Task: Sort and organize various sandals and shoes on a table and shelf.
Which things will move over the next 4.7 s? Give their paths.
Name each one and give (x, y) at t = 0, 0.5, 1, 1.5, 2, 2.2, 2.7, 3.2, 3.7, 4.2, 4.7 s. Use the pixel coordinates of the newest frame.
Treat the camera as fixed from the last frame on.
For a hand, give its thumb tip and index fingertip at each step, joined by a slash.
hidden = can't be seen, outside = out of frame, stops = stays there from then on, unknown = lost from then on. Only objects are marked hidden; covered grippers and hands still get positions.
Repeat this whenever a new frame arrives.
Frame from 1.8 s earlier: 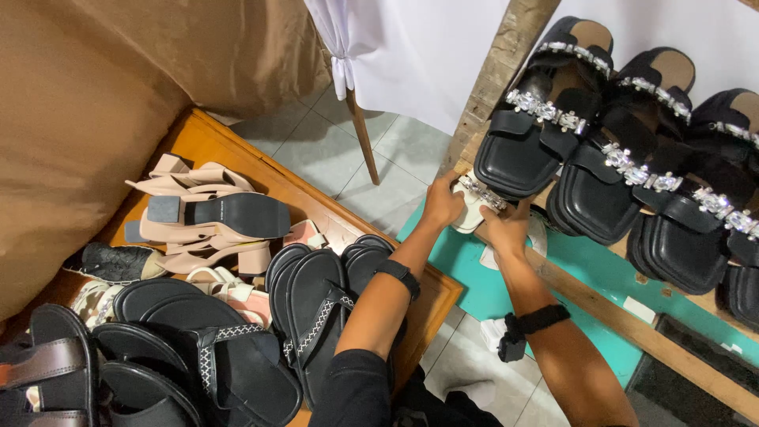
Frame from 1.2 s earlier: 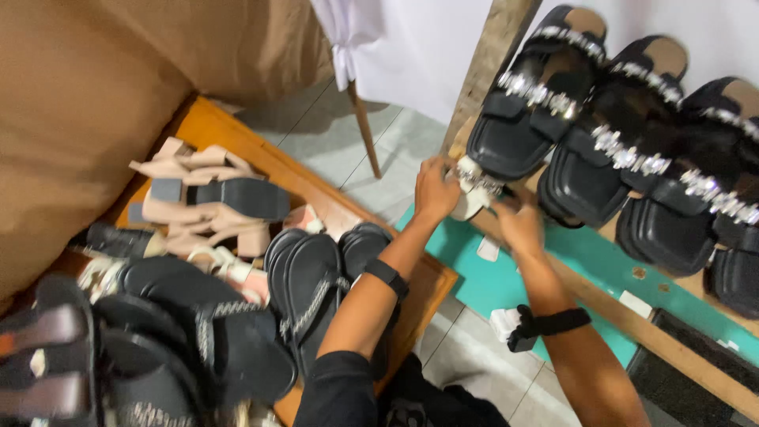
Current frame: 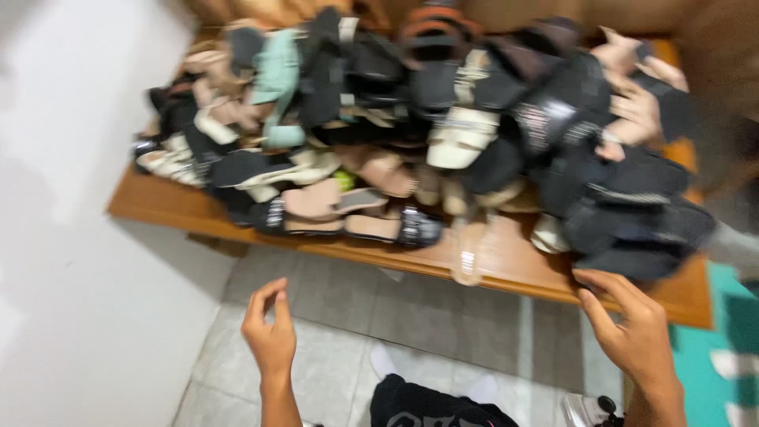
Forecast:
cream rhinestone slide sandal: (159, 160) (159, 160) (159, 160) (176, 169) (142, 164) (116, 153) (104, 104) (67, 82) (98, 103) (93, 103) (85, 99)
cream rhinestone slide sandal: (178, 170) (178, 170) (178, 170) (202, 182) (170, 175) (143, 165) (124, 111) (118, 104) (209, 99) (208, 102) (201, 114)
left hand: (282, 292)/(283, 283) (138, 255)/(138, 249) (151, 175)/(153, 173) (173, 169)/(171, 179) (144, 165)/(141, 170) (111, 156)/(111, 156) (95, 114)/(114, 105) (33, 71)/(75, 55) (42, 86)/(75, 75) (36, 92)/(69, 75) (25, 94)/(51, 71)
right hand: (582, 291)/(581, 271) (356, 181)/(353, 166) (277, 117)/(274, 107) (231, 112)/(232, 95) (200, 117)/(203, 103) (159, 113)/(163, 98) (138, 119)/(156, 96) (179, 126)/(191, 121) (238, 114)/(245, 109) (245, 104)/(248, 107) (240, 115)/(247, 109)

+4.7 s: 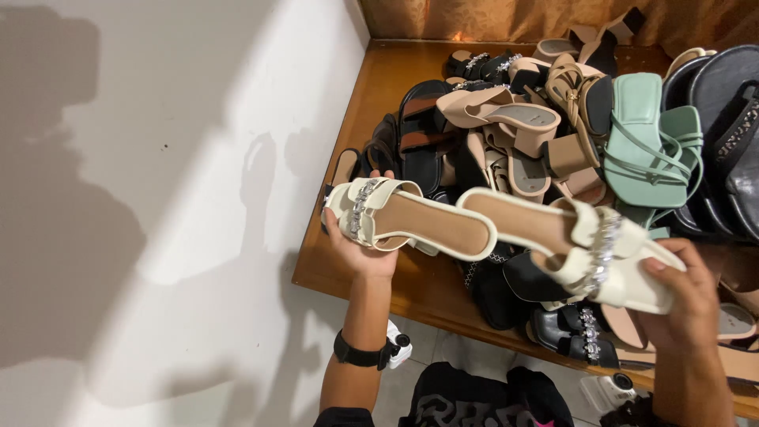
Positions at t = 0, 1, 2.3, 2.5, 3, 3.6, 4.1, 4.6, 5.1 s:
cream rhinestone slide sandal: (406, 218) (456, 246) (364, 259) stops
cream rhinestone slide sandal: (575, 249) (525, 269) (403, 279) (407, 283) (424, 280) stops
left hand: (324, 208)/(361, 176) (422, 241)/(424, 211) (372, 281)/(367, 275) (376, 284)/(371, 276) (470, 233)/(466, 225) (511, 214)/(486, 202) (501, 218)/(481, 201) (495, 212)/(477, 196) (522, 105)/(517, 129)
right hand: (653, 263)/(651, 248) (568, 263)/(561, 263) (418, 298)/(419, 270) (427, 304)/(422, 288) (567, 275)/(561, 262) (556, 243)/(556, 221) (515, 196)/(518, 178) (511, 190)/(518, 183) (509, 192)/(529, 187)

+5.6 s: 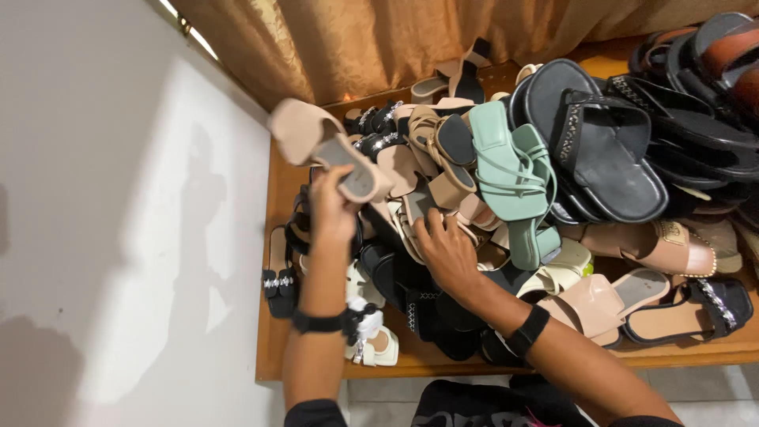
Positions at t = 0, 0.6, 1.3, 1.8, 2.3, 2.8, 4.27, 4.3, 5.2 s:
beige block-heel mule: (326, 148) (315, 240) (361, 252) (428, 278) (406, 259) (417, 268) (438, 275) (437, 270) outside
beige block-heel mule: (409, 190) (399, 189) (398, 191) (414, 256) (542, 200) (518, 223) (478, 310) (481, 301) outside
left hand: (347, 168)/(345, 164) (335, 257)/(336, 240) (383, 286)/(381, 254) (432, 299)/(429, 259) (425, 298)/(433, 262) (430, 309)/(435, 277) (469, 322)/(471, 296) (472, 314)/(472, 289) outside
right hand: (428, 238)/(425, 221) (410, 224)/(414, 213) (480, 234)/(474, 211) (474, 308)/(469, 243) (518, 295)/(549, 258) (522, 305)/(547, 271) (508, 361)/(510, 305) (505, 368)/(506, 310) outside

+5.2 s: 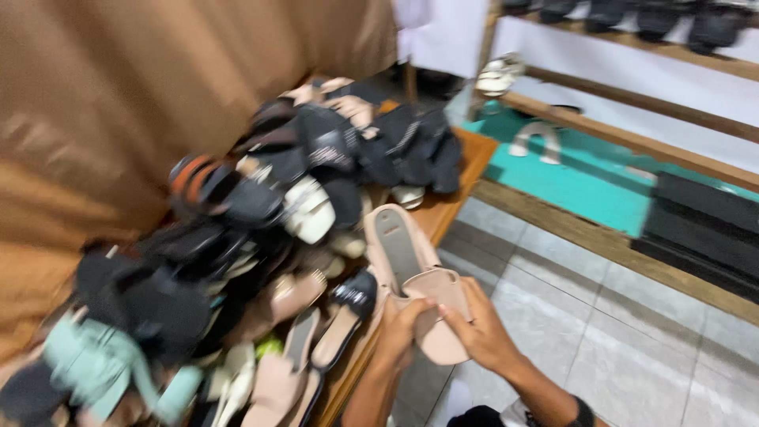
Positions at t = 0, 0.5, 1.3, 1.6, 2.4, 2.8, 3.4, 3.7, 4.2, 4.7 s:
pair of cream rhinestone sandals: (499, 75) (499, 75) (499, 75) (499, 75) (499, 75) (499, 75) (499, 75) (499, 75) (502, 32) (511, 36)
beige block-heel mule: (377, 267) (580, 168) outside outside outside outside (645, 11) (587, 26) (561, 44) (558, 51)
beige block-heel mule: (419, 282) (616, 198) outside outside outside outside (689, 24) (611, 34) (577, 30) (574, 38)
left hand: (429, 300)/(431, 284) (619, 213)/(618, 191) outside outside outside outside (690, 6)/(683, 37) (615, 30)/(615, 47) (522, 27)/(507, 33) (522, 21)/(501, 23)
right hand: (442, 308)/(442, 280) (628, 223)/(631, 203) outside outside outside outside (715, 49)/(704, 33) (631, 53)/(624, 35) (585, 31)/(586, 21) (582, 36)/(581, 32)

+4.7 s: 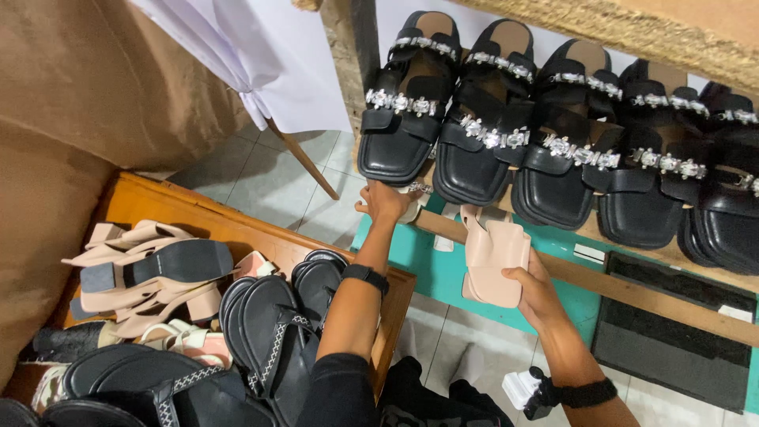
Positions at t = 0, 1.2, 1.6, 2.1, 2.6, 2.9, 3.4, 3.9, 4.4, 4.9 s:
pair of cream rhinestone sandals: (412, 199) (507, 224) (514, 247) (514, 247) (514, 247) (514, 247) (514, 247) (510, 219) (573, 207) (679, 291)
beige block-heel mule: (474, 275) (529, 268) (454, 234) (410, 213) (406, 206) (404, 202) (388, 194) stops
beige block-heel mule: (497, 253) (566, 253) (472, 218) (420, 213) (415, 208) (412, 205) (399, 191) (394, 176) stops
left hand: (423, 195)/(395, 182) (501, 223)/(468, 201) (461, 213)/(460, 211) (405, 206)/(399, 201) (395, 199)/(392, 193) (388, 193)/(386, 185) (379, 190)/(362, 183) (479, 211)/(475, 196) (546, 208)/(532, 191) (654, 306)/(622, 271)
right hand: (507, 271)/(506, 237) (578, 263)/(580, 229) (481, 221)/(489, 191) (420, 204)/(419, 191) (410, 202)/(415, 183) (409, 194)/(411, 181) (439, 211)/(434, 206) (526, 211)/(548, 210) (573, 212)/(595, 194) (687, 326)/(698, 283)

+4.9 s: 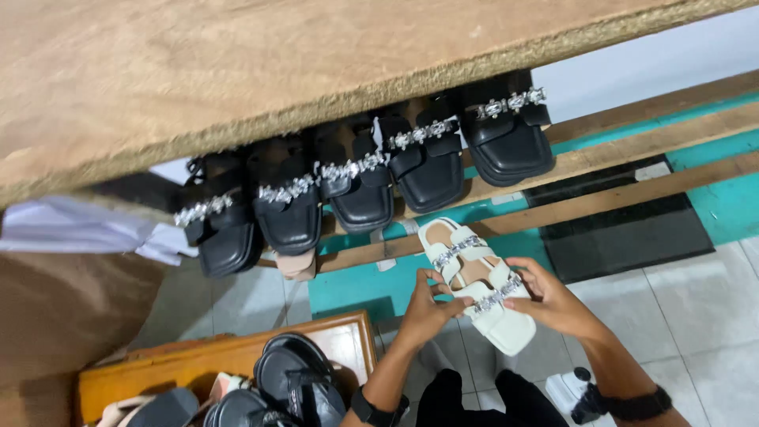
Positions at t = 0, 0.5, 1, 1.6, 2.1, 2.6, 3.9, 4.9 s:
pair of cream rhinestone sandals: (477, 282) outside outside outside outside outside hidden hidden
left hand: (469, 302)/(441, 282) outside outside outside outside outside unknown
right hand: (505, 306)/(504, 266) outside/(518, 398) outside (4, 318)/(46, 219) (14, 309)/(33, 202) outside outside unknown

